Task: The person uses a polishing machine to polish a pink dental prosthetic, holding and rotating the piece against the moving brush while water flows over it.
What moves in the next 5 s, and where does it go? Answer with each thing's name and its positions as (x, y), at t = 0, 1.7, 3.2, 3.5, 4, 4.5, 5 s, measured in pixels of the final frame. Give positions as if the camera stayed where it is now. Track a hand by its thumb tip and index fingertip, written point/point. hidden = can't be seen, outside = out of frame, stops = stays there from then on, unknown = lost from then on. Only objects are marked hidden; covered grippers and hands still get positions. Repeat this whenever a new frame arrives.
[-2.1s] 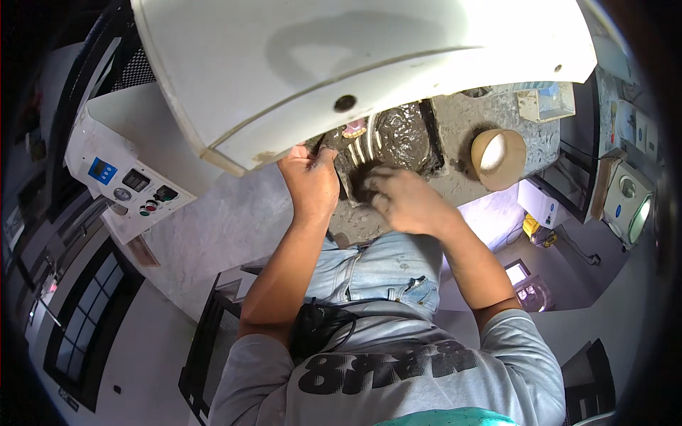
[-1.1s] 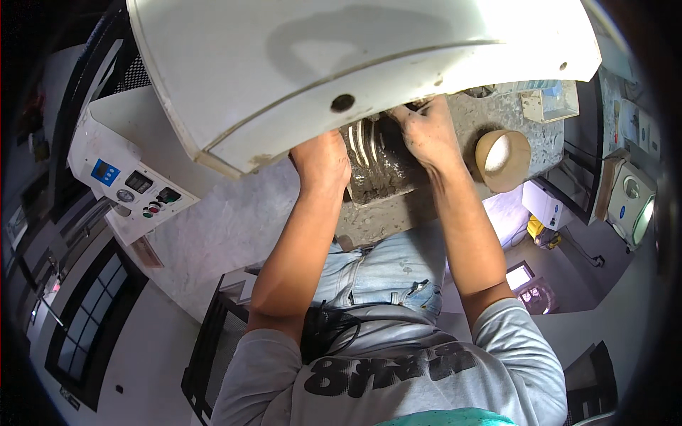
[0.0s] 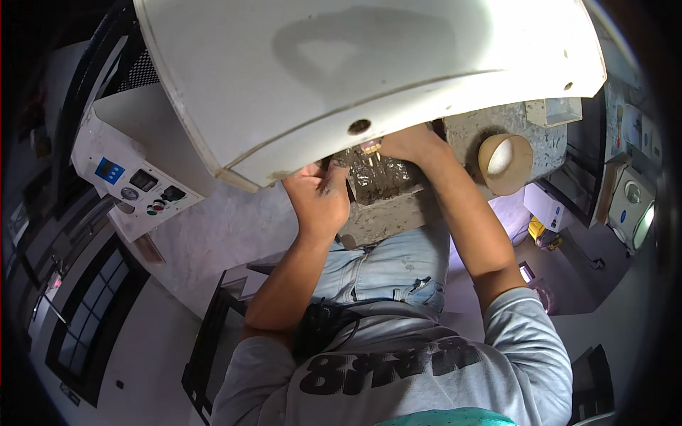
left hand: (342, 158)/(339, 136) (335, 119)/(325, 100) (335, 130)/(330, 111) (340, 134)/(339, 115) (339, 113)/(330, 95) (335, 109)/(313, 100) (332, 134)/(331, 116)
right hand: (366, 130)/(364, 91) (394, 105)/(392, 98) (401, 126)/(395, 108) (386, 183)/(377, 152) (393, 104)/(385, 95) (391, 98)/(385, 94) (390, 181)/(370, 156)

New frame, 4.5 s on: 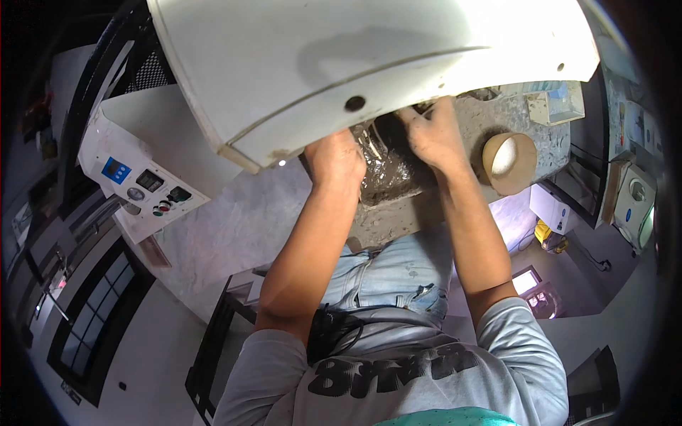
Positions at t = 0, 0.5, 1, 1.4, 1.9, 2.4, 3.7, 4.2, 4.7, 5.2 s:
left hand: (339, 111)/(317, 103) (337, 136)/(335, 118) (345, 102)/(328, 91) (334, 112)/(322, 100) (333, 164)/(327, 140) (344, 163)/(336, 141) (358, 139)/(351, 124) (354, 122)/(354, 104) (345, 142)/(346, 133) (357, 128)/(354, 113)
right hand: (394, 99)/(388, 95) (393, 181)/(373, 156) (395, 102)/(386, 95) (390, 107)/(383, 101) (391, 174)/(394, 143) (407, 191)/(406, 175) (400, 147)/(392, 122) (400, 115)/(395, 105) (417, 144)/(414, 127) (400, 130)/(402, 122)

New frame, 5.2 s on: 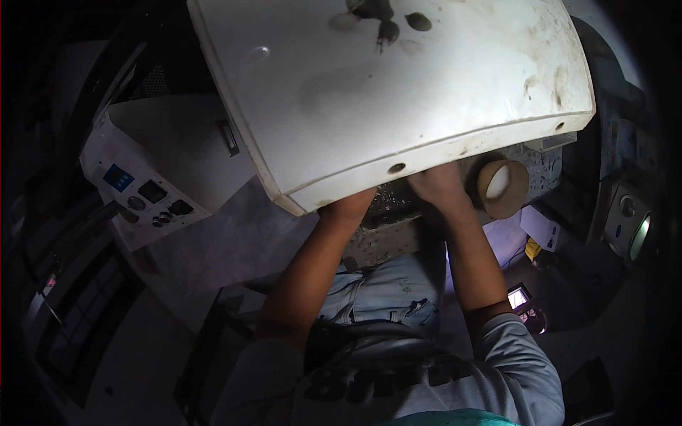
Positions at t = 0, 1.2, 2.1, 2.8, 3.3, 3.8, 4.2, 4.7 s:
pink denture with white teeth: hidden hidden hidden hidden (316, 178) (362, 183) (355, 175) (347, 166)
left hand: (364, 153)/(363, 138) (351, 168)/(354, 152) (348, 154)/(350, 140) (320, 173)/(309, 146) (310, 188)/(302, 169) (346, 194)/(343, 174) (354, 183)/(349, 169) (332, 178)/(323, 159)
right hand: (403, 156)/(406, 148) (419, 192)/(411, 159) (390, 146)/(391, 138) (373, 225)/(367, 210) (342, 190)/(330, 170) (378, 187)/(374, 173) (399, 177)/(410, 162) (384, 178)/(380, 152)

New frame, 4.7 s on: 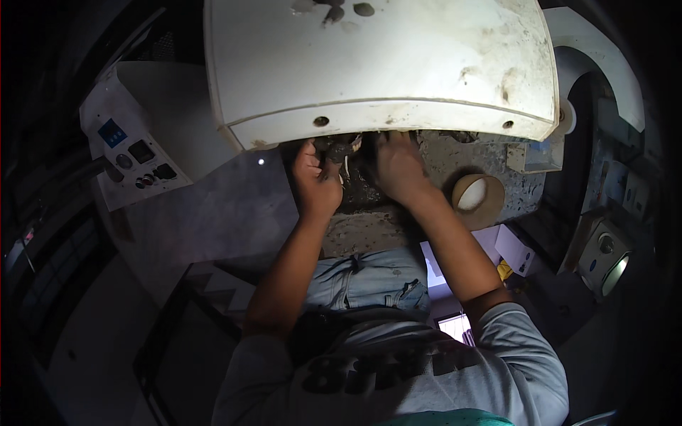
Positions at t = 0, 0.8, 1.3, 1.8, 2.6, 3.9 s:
pink denture with white teeth: (354, 141) (372, 138) (375, 139) (375, 135) (377, 142) (381, 132)
left hand: (338, 149)/(333, 131) (360, 138)/(358, 128) (363, 136)/(363, 123) (363, 144)/(360, 125) (367, 148)/(364, 130) (362, 140)/(354, 121)
right hand: (381, 160)/(381, 136) (395, 156)/(388, 137) (405, 149)/(397, 133) (398, 143)/(395, 127) (402, 156)/(393, 138) (406, 137)/(399, 123)

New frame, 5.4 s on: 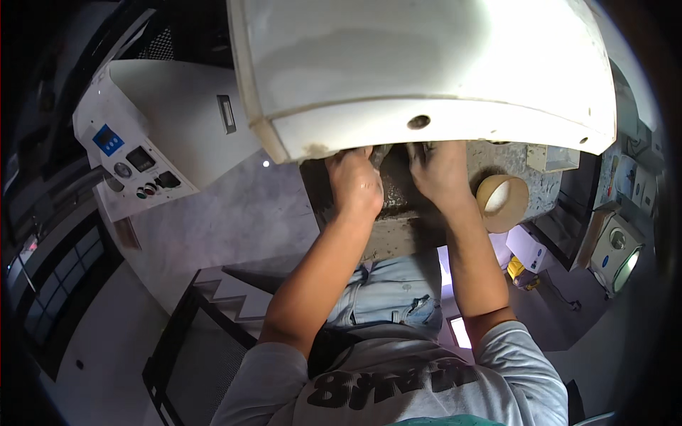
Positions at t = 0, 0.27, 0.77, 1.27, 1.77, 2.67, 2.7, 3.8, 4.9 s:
pink denture with white teeth: hidden hidden (377, 147) (358, 163) (374, 158) (384, 133) (385, 130) (385, 134) hidden
left hand: (365, 146)/(351, 120) (364, 147)/(353, 124) (353, 150)/(345, 133) (339, 167)/(332, 153) (355, 156)/(358, 146) (364, 136)/(357, 115) (363, 135)/(357, 115) (370, 132)/(371, 116) (379, 145)/(370, 121)
right hand: (412, 139)/(412, 132) (410, 142)/(409, 132) (406, 146)/(404, 128) (362, 150)/(365, 128) (424, 190)/(412, 164) (417, 142)/(408, 124) (418, 141)/(410, 122) (415, 140)/(411, 126) (422, 144)/(419, 125)

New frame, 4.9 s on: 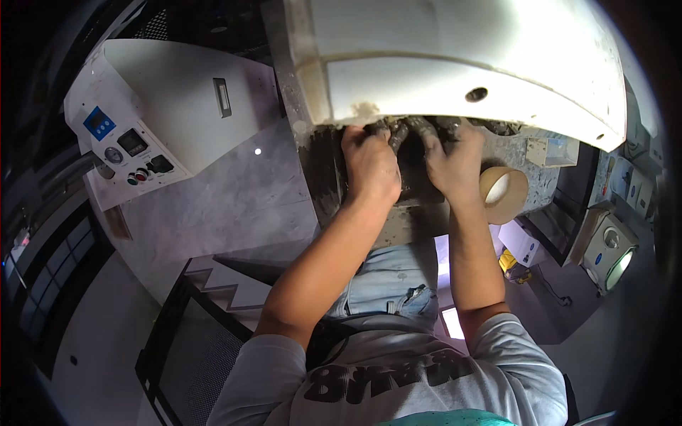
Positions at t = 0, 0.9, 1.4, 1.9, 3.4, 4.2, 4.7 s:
pink denture with white teeth: hidden (391, 134) (393, 118) (389, 115) (394, 117) (392, 117) (385, 133)
left hand: (376, 131)/(368, 106) (367, 135)/(368, 120) (369, 125)/(360, 107) (375, 126)/(376, 101) (375, 125)/(372, 101) (379, 125)/(377, 107) (363, 130)/(361, 113)
right hand: (422, 130)/(418, 111) (427, 149)/(424, 122) (424, 131)/(418, 113) (422, 127)/(416, 110) (415, 124)/(413, 111) (421, 126)/(415, 110) (422, 139)/(422, 115)

